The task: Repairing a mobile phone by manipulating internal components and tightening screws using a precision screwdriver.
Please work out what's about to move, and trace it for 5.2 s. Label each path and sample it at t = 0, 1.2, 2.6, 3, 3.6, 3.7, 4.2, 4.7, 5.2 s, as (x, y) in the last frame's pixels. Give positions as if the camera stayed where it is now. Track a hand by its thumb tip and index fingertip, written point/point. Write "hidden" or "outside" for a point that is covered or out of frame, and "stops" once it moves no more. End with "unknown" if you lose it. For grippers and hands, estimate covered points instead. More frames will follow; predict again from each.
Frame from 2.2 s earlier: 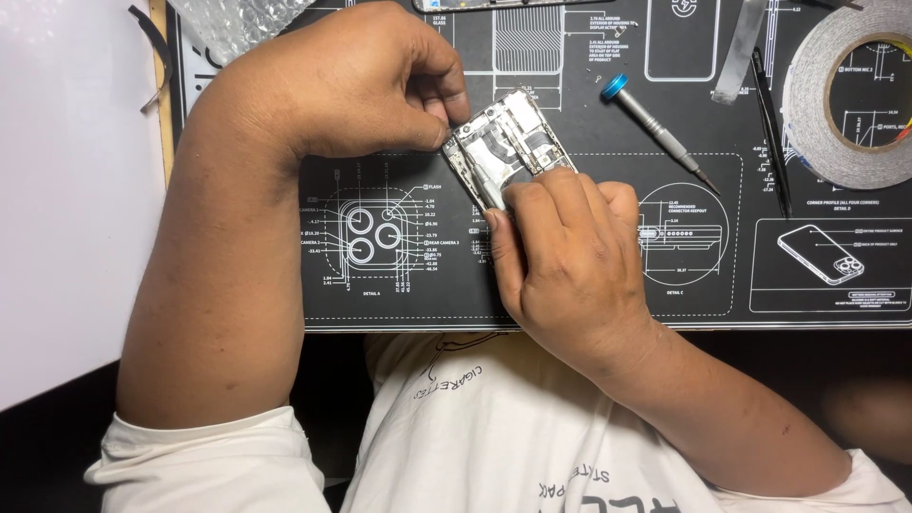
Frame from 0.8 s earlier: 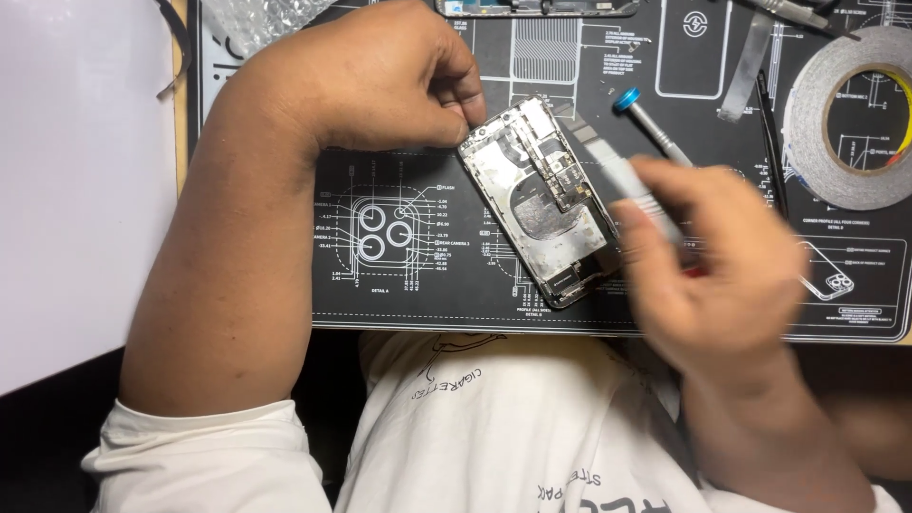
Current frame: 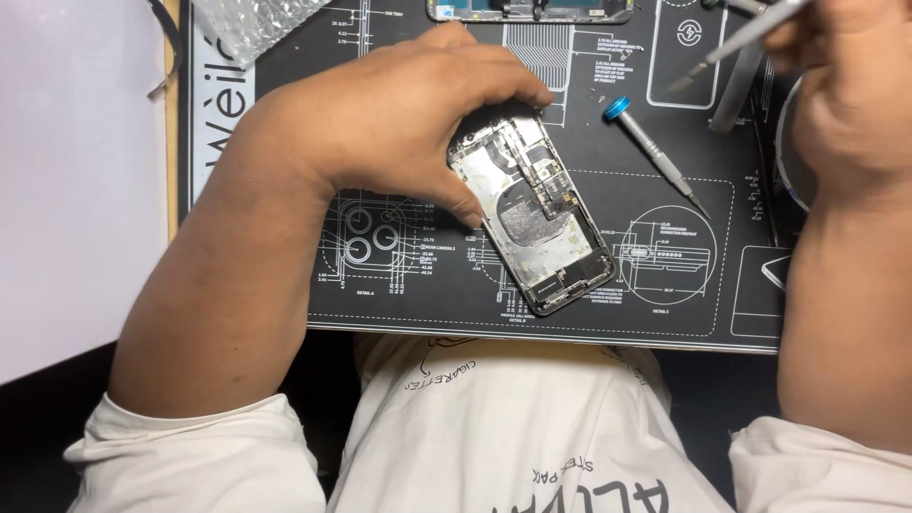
opened phone chassis: (532, 209) (527, 206) (540, 204) (534, 207) (502, 204) stops
red-capped precision screwdriver: (755, 30) hidden hidden hidden (778, 33) (772, 37) (800, 19) (762, 42) (767, 58)
blue-capped precision screwdriver: (657, 157) (657, 157) (657, 157) (657, 157) (657, 157) (659, 156) (718, 112) (745, 127) hidden
left hand: (474, 227)/(544, 105) (465, 211)/(553, 95) (507, 243)/(549, 148) (494, 255)/(531, 131) (499, 259)/(465, 157) (500, 252)/(466, 158) (502, 242)/(471, 154) (500, 237)/(485, 150) (492, 247)/(506, 155)

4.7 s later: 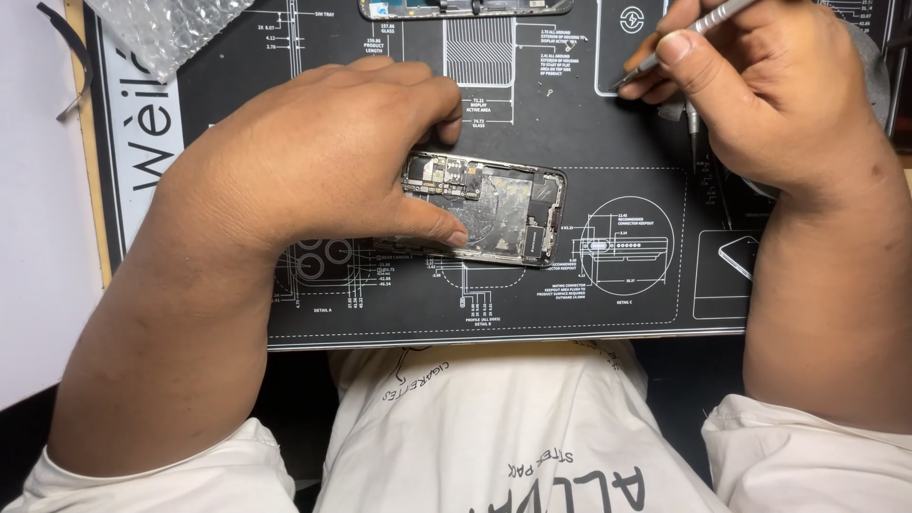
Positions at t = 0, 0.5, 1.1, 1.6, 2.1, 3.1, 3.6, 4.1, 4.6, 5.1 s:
red-capped precision screwdriver: (701, 29) (707, 44) (707, 48) (705, 57) (706, 56) (700, 58) (675, 152) (641, 205) (648, 224) (645, 257)
blue-capped precision screwdriver: (691, 114) hidden hidden hidden hidden hidden (691, 74) stops
left hand: (456, 243)/(435, 153) (449, 253)/(457, 157) (452, 251)/(456, 156) (449, 251)/(456, 153) (431, 273)/(452, 157) (469, 292)/(503, 172) (483, 264)/(485, 137) (482, 261)/(486, 146) (479, 259)/(486, 152) (481, 260)/(485, 159)
right hand: (667, 32)/(662, 39) (655, 63)/(633, 62) (651, 69)/(631, 70) (653, 80)/(641, 73) (653, 83)/(632, 77) (654, 76)/(639, 98) (628, 179)/(593, 173) (589, 229)/(564, 211) (598, 238)/(589, 238) (581, 240)/(593, 236)

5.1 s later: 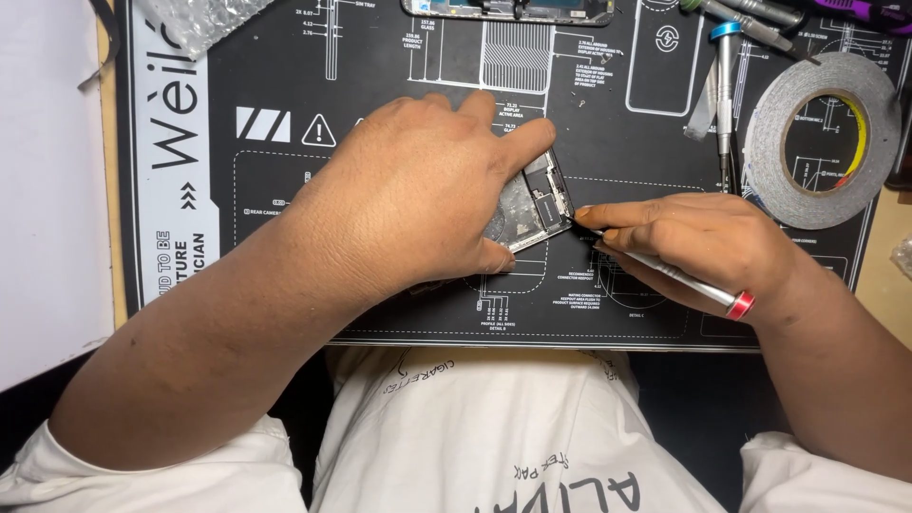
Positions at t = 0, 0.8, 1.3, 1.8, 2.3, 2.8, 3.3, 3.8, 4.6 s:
opened phone chassis: (487, 215) (487, 217) (487, 218) (488, 218) (488, 219) (489, 219) (489, 219) (486, 213) (464, 221)
red-capped precision screwdriver: (665, 269) (665, 271) (672, 249) (666, 263) (669, 255) (681, 242) (677, 241) (720, 206) (644, 182)
left hand: (501, 261)/(514, 160) (500, 263)/(516, 158) (500, 263)/(515, 158) (499, 262)/(515, 161) (498, 264)/(518, 159) (501, 266)/(514, 159) (501, 266)/(515, 157) (506, 272)/(520, 151) (542, 34)/(511, 45)
right hand: (601, 247)/(616, 244) (601, 247)/(614, 246) (597, 241)/(613, 233) (589, 244)/(612, 240) (595, 243)/(616, 238) (603, 237)/(629, 230) (597, 236)/(625, 230) (631, 208)/(656, 193) (672, 203)/(667, 183)

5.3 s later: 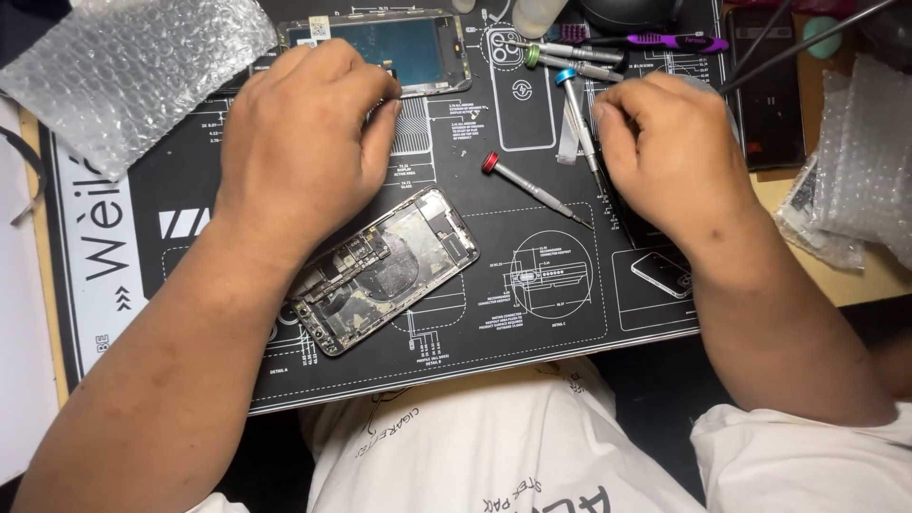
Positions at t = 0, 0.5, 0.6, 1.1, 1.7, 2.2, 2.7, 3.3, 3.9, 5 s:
opened phone chassis: (383, 272) (383, 272) (383, 272) (383, 272) (383, 272) (383, 272) (383, 272) (385, 289) (394, 289) (384, 287)
green-capped precision screwdriver: (581, 68) (585, 58) outside (560, 69) (577, 64) (570, 112) (564, 112) (562, 250) (553, 262) (542, 262)
left hand: (388, 102)/(382, 98) (379, 106)/(369, 99) (380, 104)/(369, 104) (382, 107)/(369, 111) (394, 116)/(381, 110) (459, 162)/(463, 145) (456, 160)/(463, 145) (450, 250)/(441, 249) (460, 247)/(444, 245) (446, 240)/(431, 243)
right hand: (604, 106)/(602, 108) (602, 79)/(607, 63) (625, 49)/(624, 26) (529, 93)/(540, 78) (544, 79)/(556, 67) (537, 132)/(552, 108) (531, 132)/(547, 111) (529, 257)/(545, 238) (521, 265)/(537, 249) (511, 269)/(525, 253)

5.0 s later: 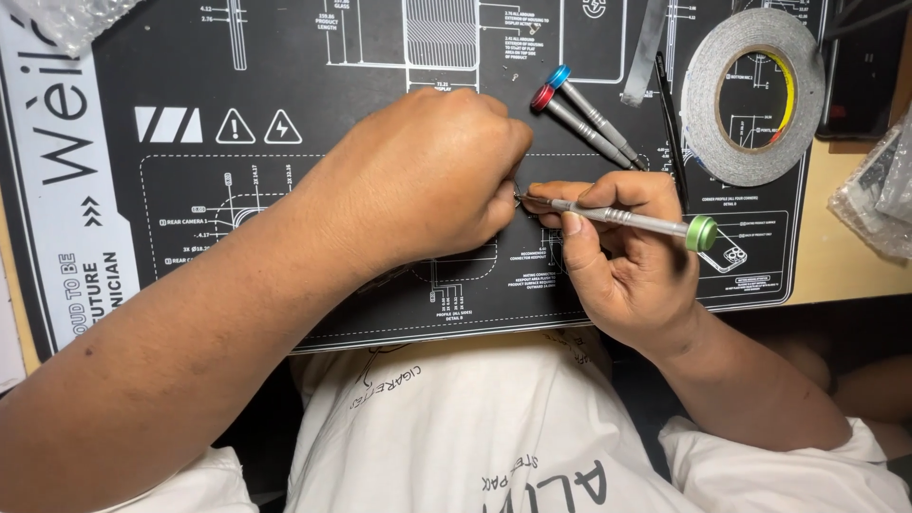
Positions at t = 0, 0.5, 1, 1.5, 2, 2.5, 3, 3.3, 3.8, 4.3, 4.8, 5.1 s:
green-capped precision screwdriver: (617, 217) (618, 219) (607, 219) (586, 188) (583, 186) (565, 197) (582, 189) (581, 189) (582, 191) (575, 203) (568, 196) (568, 203)
right hand: (571, 221)/(590, 204) (571, 221)/(587, 204) (559, 224)/(568, 201) (548, 212)/(556, 182) (543, 196)/(550, 181) (555, 196)/(594, 179) (559, 192)/(596, 153) (563, 187)/(593, 147) (581, 181)/(597, 150) (552, 211)/(587, 170) (563, 188)/(579, 162) (566, 201)/(580, 178)

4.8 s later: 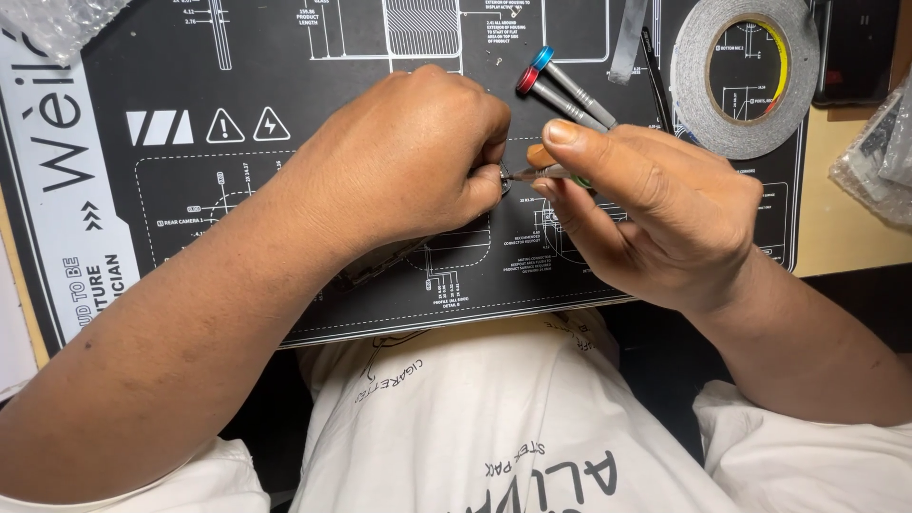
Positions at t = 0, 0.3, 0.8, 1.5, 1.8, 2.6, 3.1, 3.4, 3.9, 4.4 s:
opened phone chassis: (405, 209) (405, 211) (404, 209) (399, 211) (403, 209) (423, 180) (422, 180) hidden hidden hidden
red-capped precision screwdriver: (577, 114) (577, 114) (577, 114) (577, 114) (577, 114) (594, 120) (601, 98) (713, 11) (663, 56) outside
green-capped precision screwdriver: (553, 172) (554, 180) (636, 169) (641, 28) (662, 34) stops
left hand: (474, 166)/(468, 174) (469, 167)/(465, 177) (496, 187)/(470, 176) (462, 186)/(442, 205) (441, 180)/(441, 206) (457, 190)/(462, 214) (452, 189)/(463, 216) (458, 174)/(457, 216) (462, 179)/(464, 210) (463, 178)/(457, 207)
right hand: (549, 166)/(560, 136) (553, 178)/(563, 153) (617, 177)/(692, 142) (653, 42)/outside (636, 55)/(650, 29) (601, 131)/(604, 104) (604, 118)/(621, 108) (700, 33)/(717, 29) (656, 97)/(664, 102) (667, 43)/(677, 49)

